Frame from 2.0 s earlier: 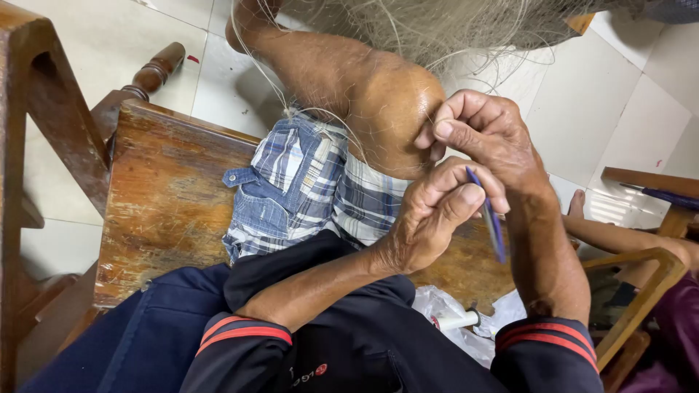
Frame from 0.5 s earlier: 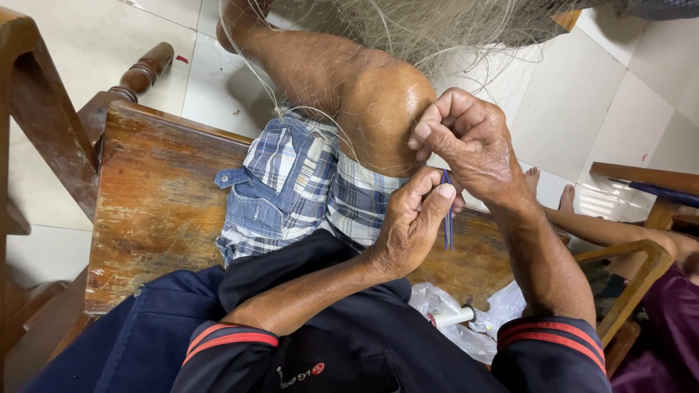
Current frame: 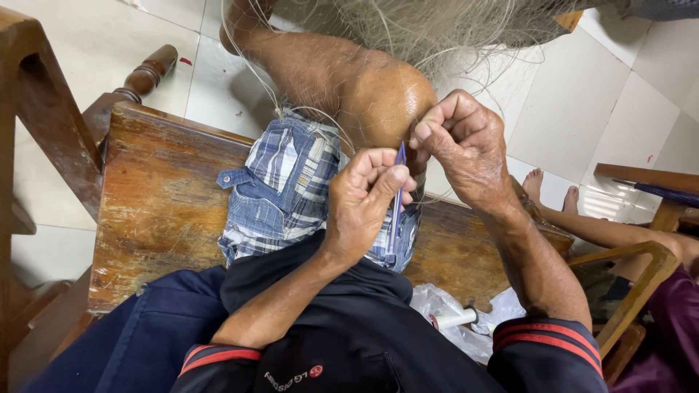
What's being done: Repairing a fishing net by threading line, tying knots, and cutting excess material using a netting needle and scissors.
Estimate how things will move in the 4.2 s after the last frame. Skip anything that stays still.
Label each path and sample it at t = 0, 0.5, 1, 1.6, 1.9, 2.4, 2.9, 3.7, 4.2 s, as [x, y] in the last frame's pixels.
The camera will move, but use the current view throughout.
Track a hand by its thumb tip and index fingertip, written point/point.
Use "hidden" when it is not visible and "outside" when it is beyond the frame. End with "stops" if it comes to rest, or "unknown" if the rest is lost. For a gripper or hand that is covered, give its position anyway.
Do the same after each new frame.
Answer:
purple netting needle: [398, 196] [395, 142] [396, 119] [341, 46] [226, 66] [180, 65] [176, 59] [89, 234] [106, 236]
left hand: [400, 168]/[401, 162] [400, 144]/[382, 114] [401, 118]/[401, 111] outside [187, 44]/[197, 24] [111, 45]/[129, 17] [57, 36]/[89, 32] outside/[38, 244] [87, 240]/[92, 229]
right hand: [416, 126]/[424, 127] [413, 131]/[420, 134] [405, 131]/[414, 138] [397, 151]/[410, 144] [400, 144]/[418, 131] [404, 147]/[429, 124] [405, 146]/[431, 124] [405, 145]/[429, 125] [409, 140]/[421, 117]

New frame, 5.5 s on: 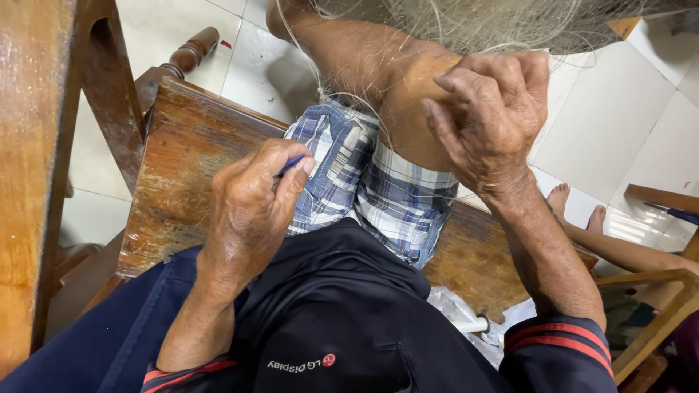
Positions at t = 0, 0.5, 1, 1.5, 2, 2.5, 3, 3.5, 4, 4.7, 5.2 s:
purple netting needle: [286, 167] [272, 168] [248, 162] [229, 158] [217, 153] [229, 139] [242, 133] [261, 121] [263, 127] [279, 115] [276, 105]
left hand: [308, 160]/[306, 156] [296, 159]/[296, 158] [274, 150]/[277, 154] [256, 141]/[259, 145] [246, 134]/[250, 139] [257, 123]/[258, 129] [271, 120]/[273, 127] [288, 108]/[289, 117] [292, 115]/[293, 124] [309, 104]/[306, 114] [307, 93]/[305, 104]
right hand: [428, 91]/[446, 82] [387, 52]/[389, 42] [387, 54]/[391, 51] [387, 59]/[389, 45] [355, 133]/[391, 97] [394, 100]/[405, 113] [405, 115]/[412, 131] [403, 131]/[420, 145] [423, 121]/[424, 86] [450, 90]/[436, 102] [448, 102]/[452, 108]

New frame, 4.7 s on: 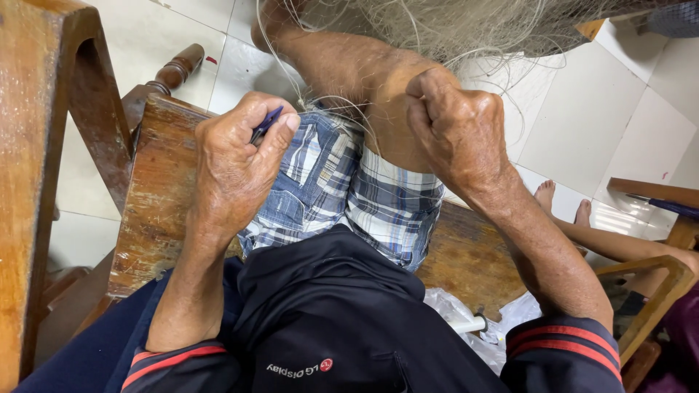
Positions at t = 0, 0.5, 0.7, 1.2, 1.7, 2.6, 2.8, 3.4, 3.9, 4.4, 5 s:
purple netting needle: [265, 124] [262, 115] [264, 115] [290, 163] [309, 196] [364, 225] [363, 221] [386, 223] [366, 248] [338, 276] [406, 224]
left hand: [294, 112]/[292, 123] [292, 103]/[290, 113] [293, 101]/[292, 108] [309, 144]/[316, 153] [330, 178]/[337, 180] [383, 239]/[381, 202] [386, 243]/[379, 196] [359, 220]/[369, 199] [380, 85]/[379, 74] [374, 66]/[369, 82] [368, 71]/[356, 92]
right hand: [429, 95]/[416, 106] [427, 105]/[432, 111] [437, 105]/[437, 120] [427, 101]/[430, 110] [433, 125]/[446, 108] [370, 242]/[386, 215] [364, 234]/[383, 214] [391, 226]/[385, 214] [366, 245]/[357, 233] [353, 268]/[335, 256] [410, 227]/[394, 209]

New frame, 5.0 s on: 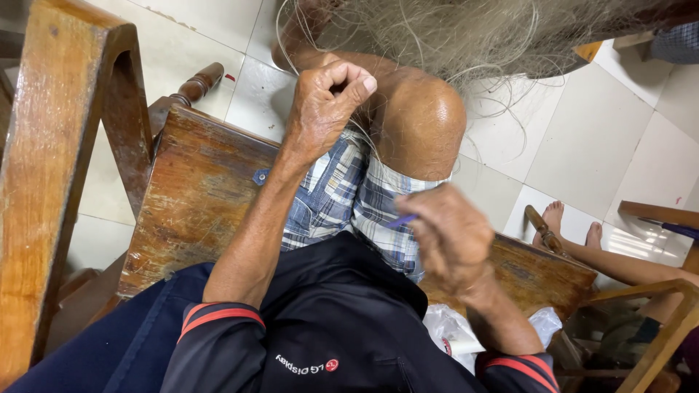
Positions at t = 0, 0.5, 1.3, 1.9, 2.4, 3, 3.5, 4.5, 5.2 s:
purple netting needle: [408, 219] [505, 160] [575, 153] [556, 186] [538, 183] [412, 63] [396, 68] [385, 85] [383, 119]
left hand: [376, 80]/[364, 99] [365, 67]/[358, 85] [366, 66]/[359, 84] [380, 75]/[382, 90] [388, 85]/[377, 93] [364, 77]/[358, 90] [368, 73]/[363, 85] [377, 78]/[370, 89] [384, 98]/[377, 113]
right hand: [412, 222]/[398, 206] [506, 162]/[491, 149] [561, 165]/[546, 151] [539, 201]/[519, 190] [537, 193]/[527, 181] [414, 42]/[418, 48] [415, 32]/[405, 52] [389, 88]/[379, 75] [363, 119]/[354, 123]

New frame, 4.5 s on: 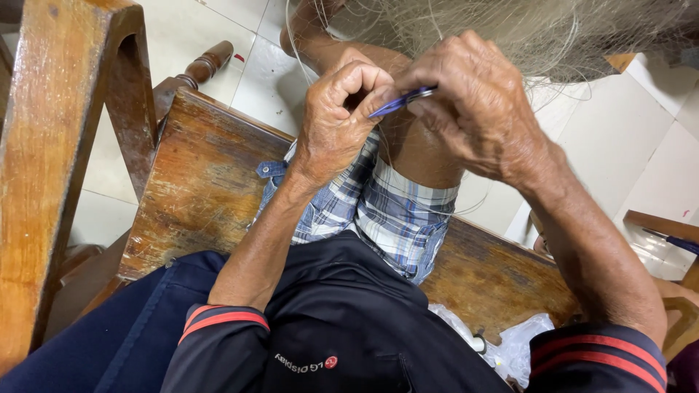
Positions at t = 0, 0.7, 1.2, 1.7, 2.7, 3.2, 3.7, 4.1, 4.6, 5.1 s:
purple netting needle: [404, 100] [399, 138] [340, 301] [346, 249] [327, 229] [320, 234] [312, 242] [329, 224] [402, 157] [402, 146]
left hand: [396, 90]/[386, 99] [401, 111]/[392, 124] [389, 113]/[383, 118] [381, 106]/[375, 114] [368, 111]/[364, 114] [368, 119]/[367, 116] [375, 122]/[369, 129] [363, 130]/[355, 132] [368, 145]/[357, 150] [364, 150]/[352, 156]
right hand: [409, 106]/[398, 88] [377, 136]/[367, 139] [324, 286]/[318, 278] [346, 260]/[326, 257] [309, 230]/[300, 223] [303, 232]/[296, 228] [296, 240]/[288, 236] [315, 228]/[315, 209] [383, 140]/[391, 116] [380, 129]/[379, 128]

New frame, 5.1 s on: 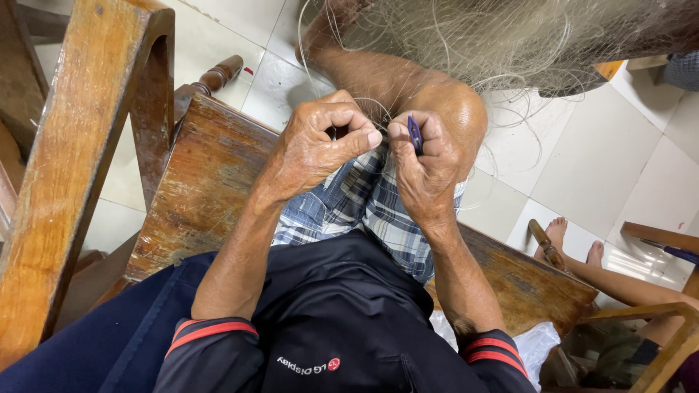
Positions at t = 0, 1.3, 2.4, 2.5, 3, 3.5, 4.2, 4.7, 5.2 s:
purple netting needle: [415, 136] [426, 120] [416, 129] [418, 129] [430, 124] [473, 208] [461, 260] [608, 152] [578, 119]
left hand: [382, 137]/[370, 144] [383, 147]/[370, 155] [385, 152]/[370, 162] [383, 151]/[371, 164] [394, 147]/[375, 167] [388, 140]/[375, 159] [389, 116]/[383, 132] [378, 106]/[375, 127] [379, 110]/[381, 125]
right hand: [395, 121]/[394, 121] [394, 112]/[393, 116] [380, 125]/[385, 126] [383, 124]/[387, 126] [396, 127]/[399, 131] [448, 198]/[442, 198] [456, 260]/[454, 243] [605, 157]/[618, 153] [568, 127]/[592, 119]

